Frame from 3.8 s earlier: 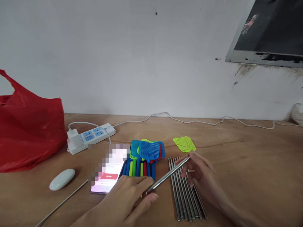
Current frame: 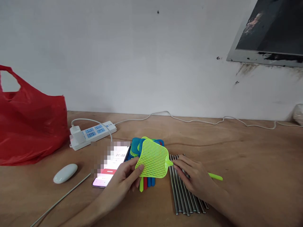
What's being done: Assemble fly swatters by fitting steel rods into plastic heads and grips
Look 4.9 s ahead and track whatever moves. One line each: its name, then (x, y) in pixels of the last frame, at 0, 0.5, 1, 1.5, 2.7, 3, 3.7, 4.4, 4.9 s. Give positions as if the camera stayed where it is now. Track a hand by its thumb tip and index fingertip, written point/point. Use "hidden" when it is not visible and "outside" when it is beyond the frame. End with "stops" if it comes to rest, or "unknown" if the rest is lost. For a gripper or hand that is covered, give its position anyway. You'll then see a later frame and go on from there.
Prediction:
lime green swatter head: (153, 159) (151, 157) (156, 165) (162, 160) (159, 152) (163, 150) (163, 150) (156, 148) (158, 148)
lime green grip: (214, 177) (217, 177) (208, 165) (211, 162) (209, 166) (202, 161) (185, 150) (172, 151) (173, 153)
telescopic steel rod: (180, 166) (181, 167) (184, 173) (188, 178) (185, 168) (192, 168) (204, 161) (191, 159) (195, 158)
left hand: (148, 165)/(142, 176) (145, 162)/(141, 173) (148, 165)/(140, 179) (148, 168)/(150, 160) (148, 168)/(153, 152) (151, 174)/(156, 158) (150, 174)/(154, 158) (150, 175)/(154, 156) (152, 178)/(157, 157)
right hand: (177, 167)/(170, 167) (176, 165)/(177, 170) (179, 168)/(171, 159) (182, 167)/(173, 162) (180, 164)/(175, 167) (186, 163)/(179, 164) (200, 158)/(193, 162) (190, 157)/(185, 164) (201, 154)/(190, 164)

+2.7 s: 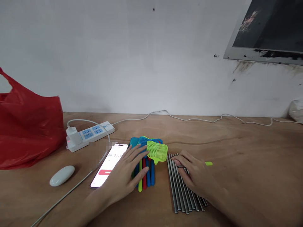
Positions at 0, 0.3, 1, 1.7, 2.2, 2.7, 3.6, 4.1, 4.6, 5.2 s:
lime green grip: (208, 164) (200, 159) (183, 150) (171, 151) (171, 152) (174, 166) (159, 174) (157, 175) (146, 172) (145, 169)
telescopic steel rod: (184, 166) (191, 167) (202, 160) (189, 158) (193, 156) (196, 161) (175, 162) (175, 162) (182, 152) (183, 159)
left hand: (147, 168)/(152, 152) (150, 174)/(155, 157) (149, 174)/(153, 158) (149, 175)/(152, 156) (151, 178)/(156, 157) (152, 178)/(154, 158) (152, 179)/(152, 181) (152, 181)/(149, 183) (144, 175)/(140, 184) (144, 173)/(138, 182)
right hand: (179, 163)/(174, 166) (185, 162)/(178, 163) (198, 157)/(191, 161) (189, 156)/(183, 163) (199, 153)/(189, 163) (205, 149)/(195, 163) (185, 154)/(182, 157) (183, 156)/(181, 157) (191, 145)/(190, 147) (187, 148)/(185, 152)

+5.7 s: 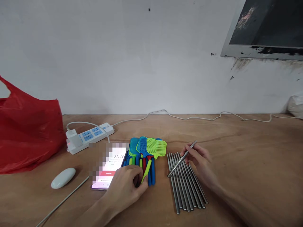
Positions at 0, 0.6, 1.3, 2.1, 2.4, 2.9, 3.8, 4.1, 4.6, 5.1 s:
telescopic steel rod: (182, 159) (181, 161) (185, 145) (171, 158) (161, 167) (160, 172) stops
left hand: (146, 175)/(137, 186) (144, 173)/(135, 185) (143, 170)/(135, 183) (145, 172)/(145, 174) (147, 178)/(147, 179) (147, 178)/(146, 181) (150, 181)/(144, 192) (149, 179)/(144, 190) (145, 178)/(141, 189) (143, 180)/(139, 190)
right hand: (186, 146)/(185, 150) (184, 147)/(183, 152) (190, 143)/(185, 145) (185, 146)/(179, 151) (177, 157)/(168, 159) (173, 168)/(172, 171) (177, 162)/(178, 166) (178, 161)/(179, 166) (178, 166)/(177, 168) (173, 174)/(173, 175)

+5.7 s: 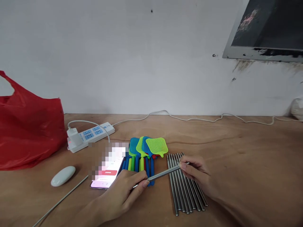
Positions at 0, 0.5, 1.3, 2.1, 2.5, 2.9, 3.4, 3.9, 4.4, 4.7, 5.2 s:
telescopic steel rod: (161, 175) (167, 163) (156, 171) (159, 187) (153, 184) (159, 192) (157, 191) (155, 191) (159, 188) (155, 185) (161, 187)
left hand: (149, 181)/(142, 193) (143, 175)/(139, 187) (145, 176)/(143, 183) (146, 190)/(143, 200) (126, 186)/(129, 189) (146, 194)/(142, 203) (144, 194)/(136, 209) (143, 195)/(143, 198) (144, 194)/(140, 204) (133, 190)/(136, 189) (163, 188)/(155, 197)
right hand: (179, 164)/(185, 178) (192, 148)/(195, 161) (171, 172)/(172, 174) (175, 184)/(186, 196) (189, 181)/(195, 190) (175, 190)/(181, 199) (179, 186)/(186, 199) (175, 194)/(177, 198) (182, 185)/(188, 199) (184, 184)/(190, 193) (184, 186)/(187, 197)

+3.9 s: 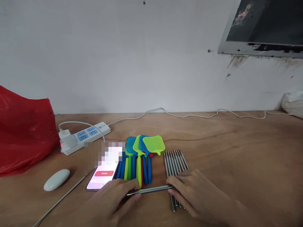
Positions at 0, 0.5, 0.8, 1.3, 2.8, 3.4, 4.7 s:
telescopic steel rod: (151, 190) (155, 187) (151, 184) (157, 186) (158, 186) (156, 182) (169, 171)
left hand: (140, 194)/(140, 197) (140, 194)/(137, 203) (130, 190)/(133, 189) (160, 187)/(152, 195) (133, 186)/(133, 195) (138, 186)/(135, 192) (155, 186)/(159, 187)
right hand: (171, 191)/(173, 195) (178, 182)/(184, 195) (181, 181)/(186, 189) (180, 183)/(183, 193) (185, 181)/(189, 193) (190, 179)/(192, 188) (181, 147)/(178, 153)

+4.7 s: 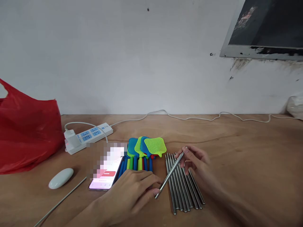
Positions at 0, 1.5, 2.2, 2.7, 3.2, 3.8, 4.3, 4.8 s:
telescopic steel rod: (170, 173) (191, 174) stops
telescopic steel rod: (170, 184) (170, 184) (170, 184) (170, 184) (170, 184) (170, 184) (159, 205) (154, 206)
left hand: (157, 188)/(160, 188) (137, 176)/(142, 181) (130, 175)/(129, 182) (137, 165)/(122, 181) (139, 166)/(124, 182) (141, 167)/(131, 180) stops
right hand: (183, 149)/(180, 155) (189, 157)/(188, 157) (185, 159)/(185, 159) (196, 146)/(208, 167) (183, 156)/(194, 173) (167, 165)/(162, 161) (164, 182)/(160, 184) (161, 186)/(162, 185)

